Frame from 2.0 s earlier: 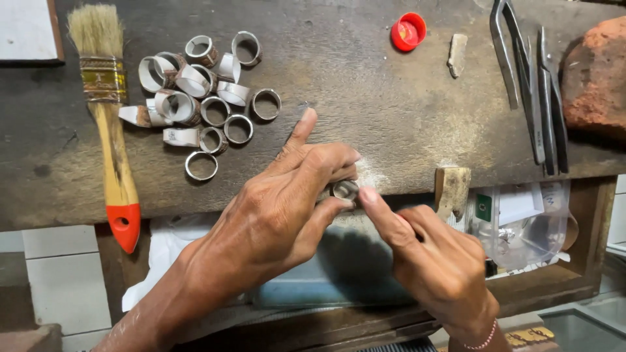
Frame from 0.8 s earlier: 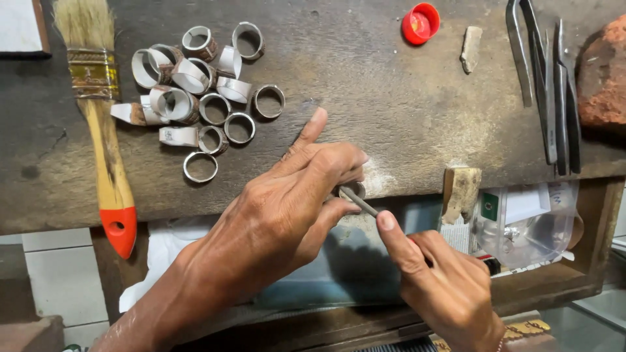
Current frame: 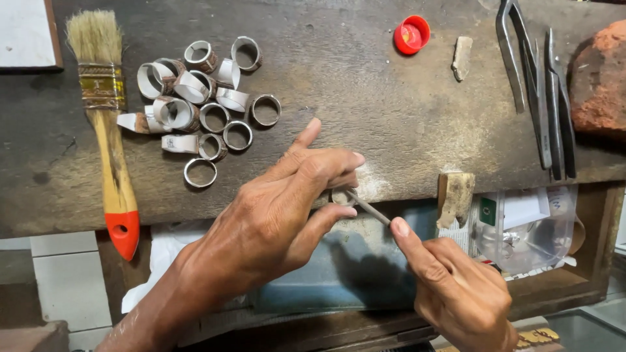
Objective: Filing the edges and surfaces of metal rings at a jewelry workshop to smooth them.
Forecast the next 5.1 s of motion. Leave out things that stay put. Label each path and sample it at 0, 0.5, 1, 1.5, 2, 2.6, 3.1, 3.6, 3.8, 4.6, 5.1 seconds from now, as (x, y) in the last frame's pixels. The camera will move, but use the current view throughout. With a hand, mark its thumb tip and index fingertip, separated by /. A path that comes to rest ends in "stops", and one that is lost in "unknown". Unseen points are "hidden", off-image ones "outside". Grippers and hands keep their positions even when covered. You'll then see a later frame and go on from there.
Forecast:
slim metal hand file: (370, 209) (363, 205) (361, 206) (355, 199) (354, 206) (348, 203) (349, 202) (350, 202) (350, 202) (358, 201) (360, 201)
right hand: (432, 242)/(403, 225) (441, 240)/(390, 218) (440, 240)/(388, 220) (409, 233)/(379, 209) (417, 242)/(382, 218) (418, 235)/(373, 211) (418, 234)/(371, 212) (417, 233)/(375, 213) (413, 234)/(378, 214) (431, 232)/(387, 213) (438, 232)/(387, 213)

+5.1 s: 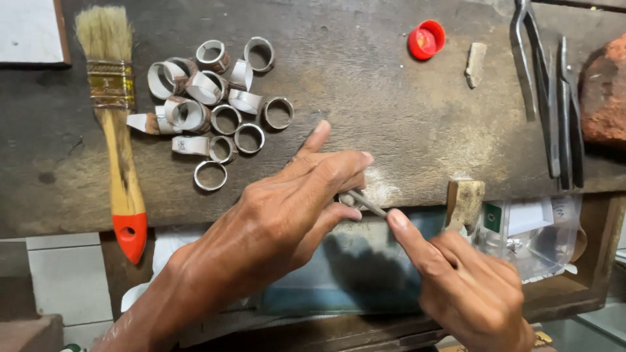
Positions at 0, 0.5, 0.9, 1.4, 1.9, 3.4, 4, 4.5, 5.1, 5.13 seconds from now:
slim metal hand file: (370, 205) (369, 213) (371, 209) (367, 217) (360, 208) (369, 209) (349, 204) (349, 193) stops
left hand: (360, 208)/(368, 165) (357, 206)/(367, 165) (361, 208)/(367, 167) (360, 210)/(367, 168) (363, 210)/(368, 168) (351, 208)/(365, 136) (338, 212)/(364, 143) (345, 208)/(363, 143) (350, 203)/(369, 140) (351, 207)/(370, 141)
right hand: (448, 238)/(398, 218) (445, 247)/(399, 226) (436, 246)/(400, 224) (441, 254)/(397, 231) (419, 243)/(387, 219) (451, 240)/(401, 219) (415, 234)/(379, 210) (401, 226)/(370, 200) stops

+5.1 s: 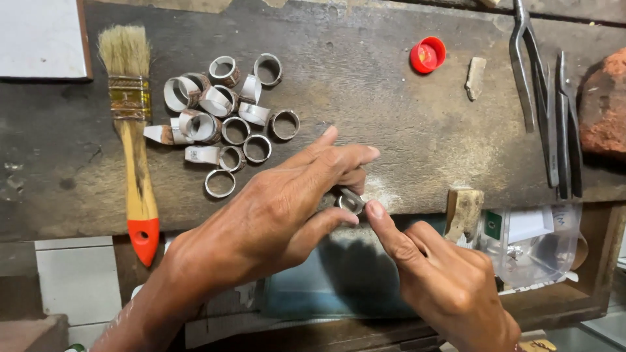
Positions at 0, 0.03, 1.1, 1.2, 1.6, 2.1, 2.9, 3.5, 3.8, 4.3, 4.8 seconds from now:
slim metal hand file: (353, 198) (353, 199) (386, 214) (383, 212) (379, 218) (371, 226) (370, 221) (361, 210) (374, 218) stops
left hand: (354, 212)/(372, 154) (355, 215)/(373, 155) (373, 244)/(377, 177) (371, 244)/(377, 179) (358, 213)/(377, 185) (361, 219)/(377, 173) (351, 218)/(369, 161) (352, 221)/(373, 157) (356, 220)/(372, 157) stops
right hand: (405, 231)/(374, 208) (404, 232)/(375, 208) (411, 261)/(406, 236) (411, 256)/(403, 230) (417, 268)/(405, 236) (423, 264)/(394, 240) (427, 258)/(396, 233) (405, 252)/(386, 220) (440, 256)/(405, 231) (435, 259)/(400, 232) (441, 263)/(402, 237)

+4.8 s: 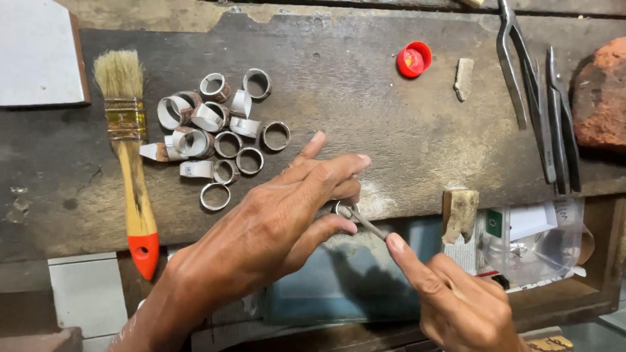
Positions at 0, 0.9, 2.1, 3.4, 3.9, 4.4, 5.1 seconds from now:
slim metal hand file: (369, 225) (368, 226) (347, 212) (359, 227) (358, 225) (339, 216) (358, 231)
right hand: (436, 267)/(396, 242) (439, 267)/(396, 241) (408, 242)/(373, 219) (437, 263)/(391, 241) (422, 260)/(393, 235) (401, 250)/(368, 228) (435, 265)/(390, 243)

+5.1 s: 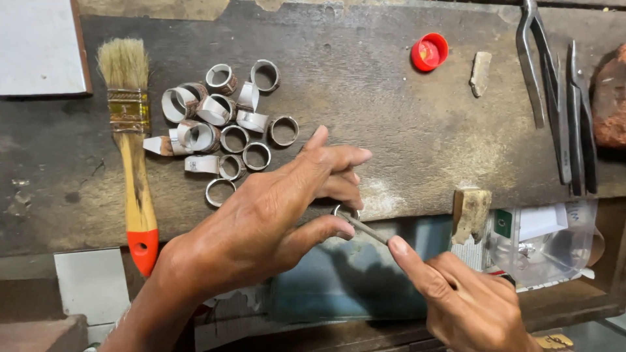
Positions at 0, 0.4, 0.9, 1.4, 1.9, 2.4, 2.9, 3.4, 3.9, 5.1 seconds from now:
slim metal hand file: (367, 230) (367, 219) (370, 221) (366, 222) (363, 219) (356, 215) (353, 214) (347, 211) (353, 214) (381, 220)
left hand: (354, 228)/(364, 158) (353, 228)/(364, 158) (353, 227)/(368, 160) (352, 227)/(367, 166) (349, 226)/(370, 164) (350, 227)/(369, 166) (352, 224)/(370, 165) (353, 227)/(369, 164) (351, 224)/(364, 164) (363, 252)/(371, 160)
right hand: (446, 266)/(400, 242) (444, 258)/(401, 232) (454, 259)/(405, 237) (426, 262)/(406, 240) (425, 253)/(396, 231) (415, 247)/(380, 225) (410, 242)/(369, 219) (406, 233)/(365, 213) (417, 242)/(373, 219) (446, 261)/(416, 240)

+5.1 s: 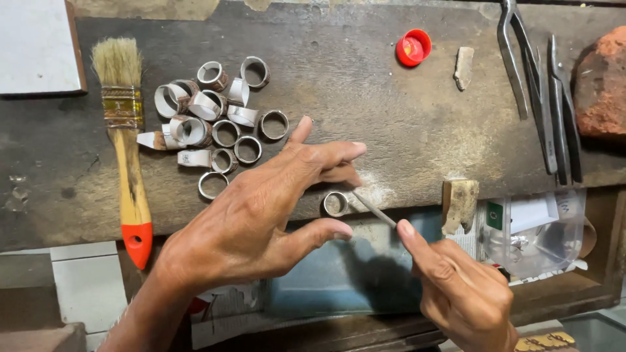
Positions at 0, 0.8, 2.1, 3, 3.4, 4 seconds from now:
silver metal ring: (335, 203) (338, 200) (341, 201) (341, 202) (335, 190) (346, 201)
slim metal hand file: (375, 210) (353, 215) (361, 217) (344, 198) (353, 209) (361, 219)
left hand: (354, 234)/(360, 146) (344, 211)/(356, 147) (347, 211)/(355, 141) (345, 212)/(355, 145) (340, 205)/(347, 138) (351, 215)/(357, 146)
right hand: (438, 248)/(408, 227) (418, 251)/(380, 227) (432, 248)/(396, 229) (406, 223)/(360, 201) (412, 242)/(377, 220) (424, 257)/(394, 233)

